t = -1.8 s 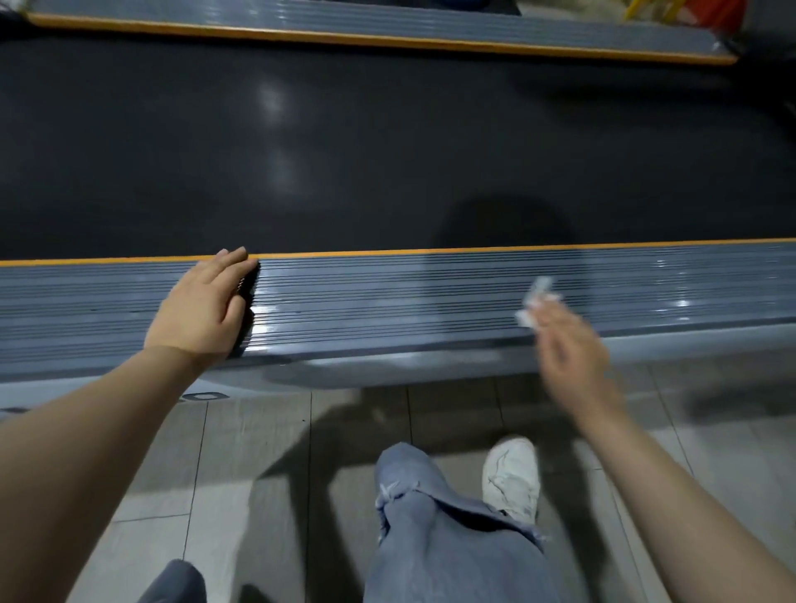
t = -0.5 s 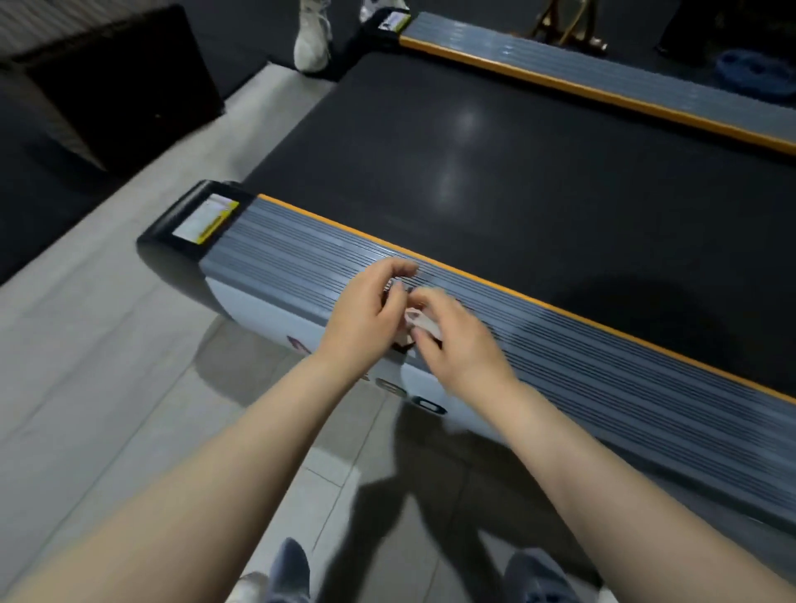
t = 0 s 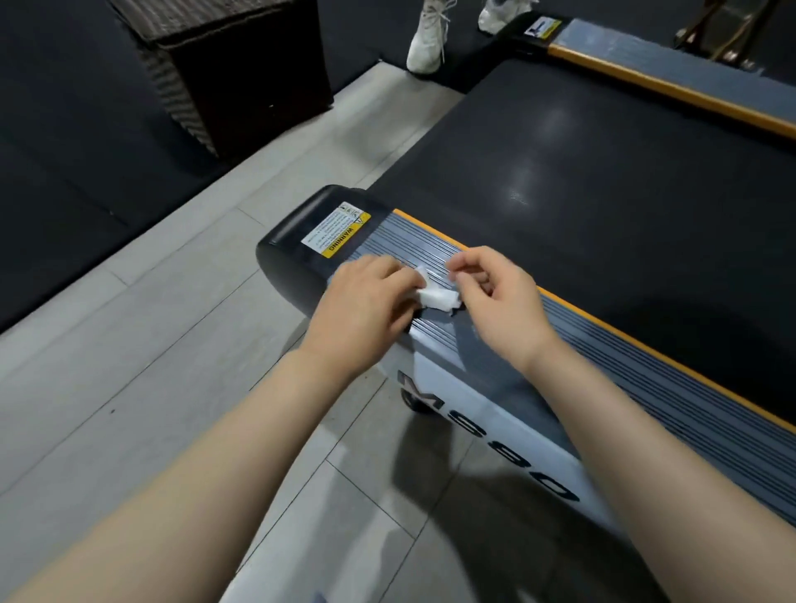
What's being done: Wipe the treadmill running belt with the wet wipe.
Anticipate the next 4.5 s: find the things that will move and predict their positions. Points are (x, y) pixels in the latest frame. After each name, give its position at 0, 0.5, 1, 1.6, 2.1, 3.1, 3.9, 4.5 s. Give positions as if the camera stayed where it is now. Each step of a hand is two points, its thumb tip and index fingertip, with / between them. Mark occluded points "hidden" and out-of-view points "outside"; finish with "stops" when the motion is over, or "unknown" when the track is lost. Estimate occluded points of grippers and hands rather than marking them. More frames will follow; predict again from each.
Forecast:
white wet wipe: (434, 293) (374, 227) (358, 244) (338, 270) (352, 187) (309, 217) (301, 203) (303, 202)
left hand: (411, 308)/(416, 289) (353, 235)/(379, 209) (327, 242)/(365, 230) (315, 269)/(345, 250) (336, 188)/(356, 178) (295, 222)/(314, 203) (299, 205)/(317, 201) (303, 210)/(320, 214)
right hand: (459, 275)/(445, 269) (390, 229)/(381, 195) (390, 206)/(381, 200) (382, 204)/(378, 199) (369, 206)/(375, 195) (352, 227)/(344, 207) (344, 235)/(342, 219) (345, 233)/(342, 219)

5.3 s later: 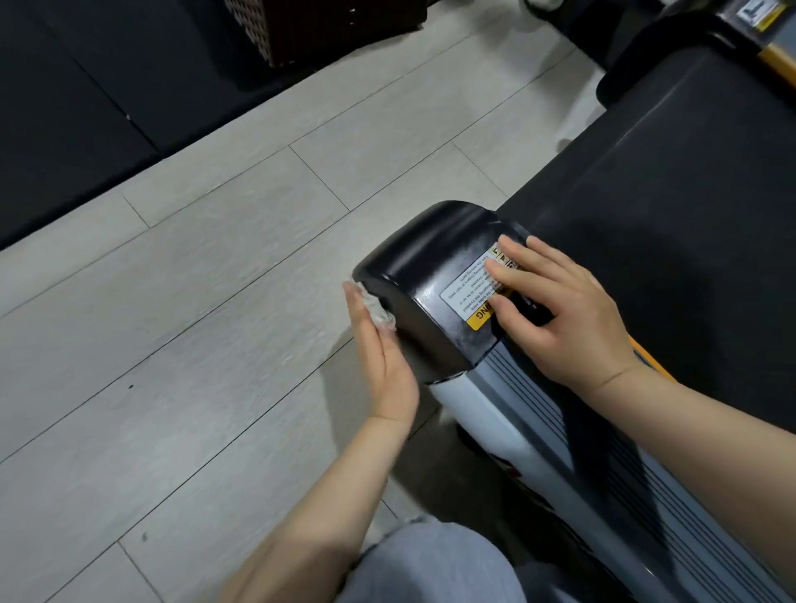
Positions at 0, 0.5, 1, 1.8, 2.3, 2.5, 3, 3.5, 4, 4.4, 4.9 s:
white wet wipe: (377, 308) (393, 333) (360, 310) (383, 233) (423, 226) (488, 308) (638, 405) outside outside outside outside
left hand: (380, 317)/(349, 286) (408, 343)/(380, 319) (370, 309)/(359, 294) (386, 249)/(395, 259) (418, 230)/(438, 216) (473, 315)/(491, 270) (630, 410)/(645, 382) outside outside outside outside
right hand: (500, 296)/(488, 265) (501, 295)/(490, 260) (500, 296)/(490, 259) (499, 294)/(488, 260) (498, 295)/(489, 263) (517, 285)/(500, 254) outside outside outside outside outside

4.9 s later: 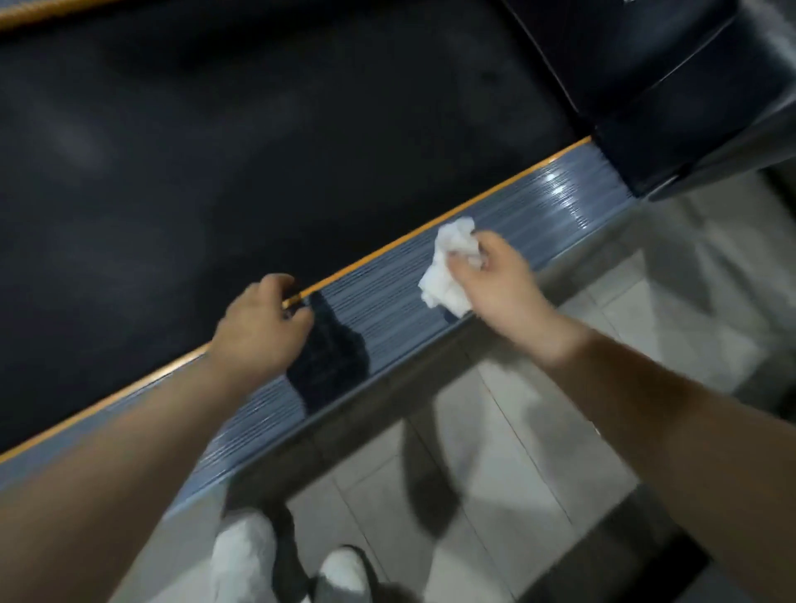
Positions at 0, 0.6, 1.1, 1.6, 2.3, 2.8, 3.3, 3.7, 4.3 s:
white wet wipe: (450, 266) (523, 153) (539, 117) (532, 88) (541, 111) outside (491, 10) (521, 41) outside
left hand: (304, 309)/(291, 282) (330, 217)/(328, 176) (351, 113)/(346, 75) (361, 80)/(363, 56) (361, 49)/(376, 29) (357, 50)/(377, 33) stops
right hand: (451, 256)/(452, 258) (534, 146)/(534, 142) (555, 124)/(551, 120) (498, 78)/(507, 83) (546, 114)/(552, 119) outside (473, 10)/(473, 11) (521, 31)/(531, 34) (448, 17)/(452, 23)

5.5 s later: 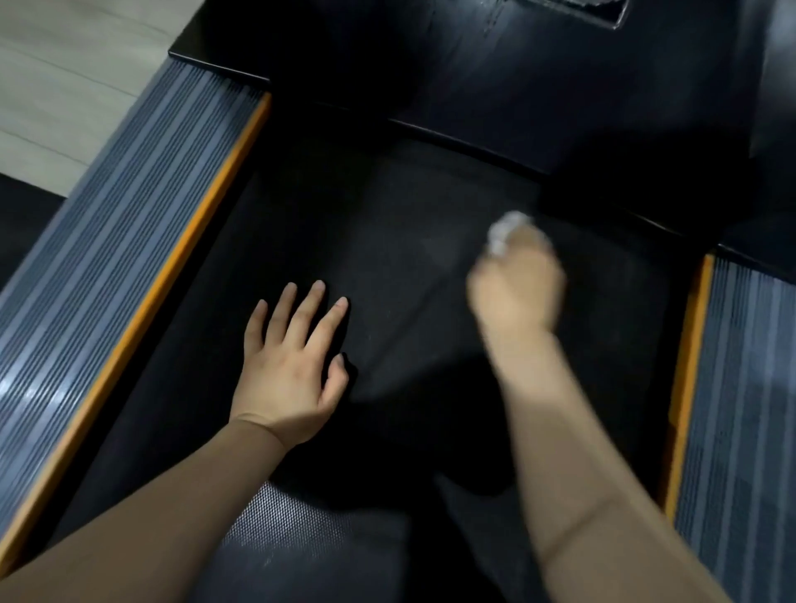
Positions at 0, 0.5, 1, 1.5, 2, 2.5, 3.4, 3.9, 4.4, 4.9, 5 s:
white wet wipe: (506, 231) (634, 310) (499, 259) (353, 264) (593, 358) (572, 315) (218, 304) (559, 389) (410, 361) (193, 338) (265, 332)
left hand: (336, 356)/(335, 301) (338, 356)/(335, 305) (333, 355)/(332, 319) (329, 358)/(322, 335) (325, 366)/(316, 334) (248, 474)/(242, 406) stops
right hand: (502, 251)/(495, 238) (641, 326)/(637, 317) (515, 284)/(495, 256) (372, 289)/(352, 278) (591, 382)/(592, 361) (565, 339)/(553, 316) (224, 325)/(227, 320) (567, 426)/(559, 412) (427, 391)/(409, 365) (213, 355)/(208, 346) (287, 353)/(274, 336)

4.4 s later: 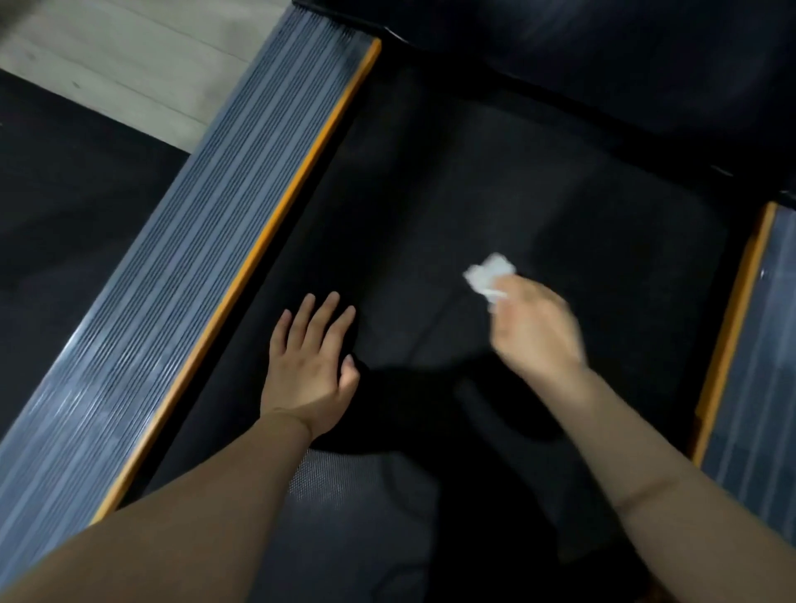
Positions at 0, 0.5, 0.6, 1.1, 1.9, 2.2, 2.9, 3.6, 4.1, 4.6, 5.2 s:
white wet wipe: (490, 277) (312, 243) (370, 243) (426, 257) (555, 338) (322, 279) (527, 368) (588, 443) (403, 361) (345, 369) (551, 496)
left hand: (349, 355)/(345, 308) (348, 356)/(345, 307) (348, 356)/(346, 307) (348, 355)/(342, 312) (348, 354)/(342, 318) (345, 354)/(340, 320) (318, 465)/(330, 409) (313, 462)/(329, 409) (310, 461)/(328, 409) (306, 462)/(310, 424) (298, 457)/(300, 429)
right hand: (504, 302)/(488, 281) (329, 257)/(320, 253) (388, 262)/(375, 249) (428, 280)/(410, 259) (558, 348)/(559, 341) (341, 283)/(342, 277) (533, 381)/(540, 382) (601, 461)/(591, 438) (421, 372)/(404, 346) (363, 377)/(366, 374) (560, 512)/(547, 491)

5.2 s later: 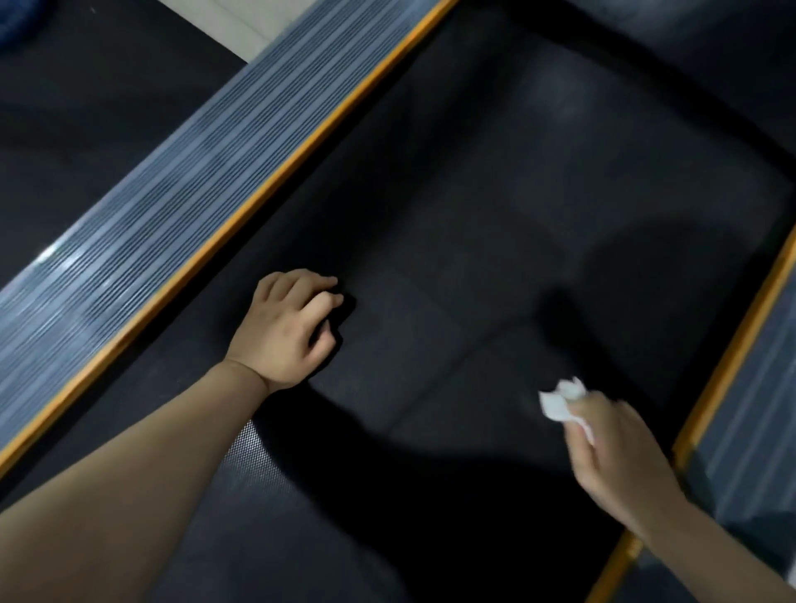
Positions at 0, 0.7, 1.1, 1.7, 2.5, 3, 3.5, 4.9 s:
white wet wipe: (565, 403) (583, 444) (418, 345) (556, 490) (519, 501) (311, 361) (368, 408) (506, 594)
left hand: (326, 321)/(330, 302) (328, 343)/(334, 307) (276, 424)/(302, 372) (269, 418)/(300, 369) (273, 417)/(301, 370) (295, 436)/(274, 385) (279, 438)/(270, 386) (271, 454)/(259, 408)
right hand: (571, 417)/(561, 399) (598, 471)/(593, 453) (437, 354)/(436, 348) (571, 501)/(547, 482) (544, 519)/(531, 525) (340, 362)/(327, 360) (391, 406)/(383, 409) outside

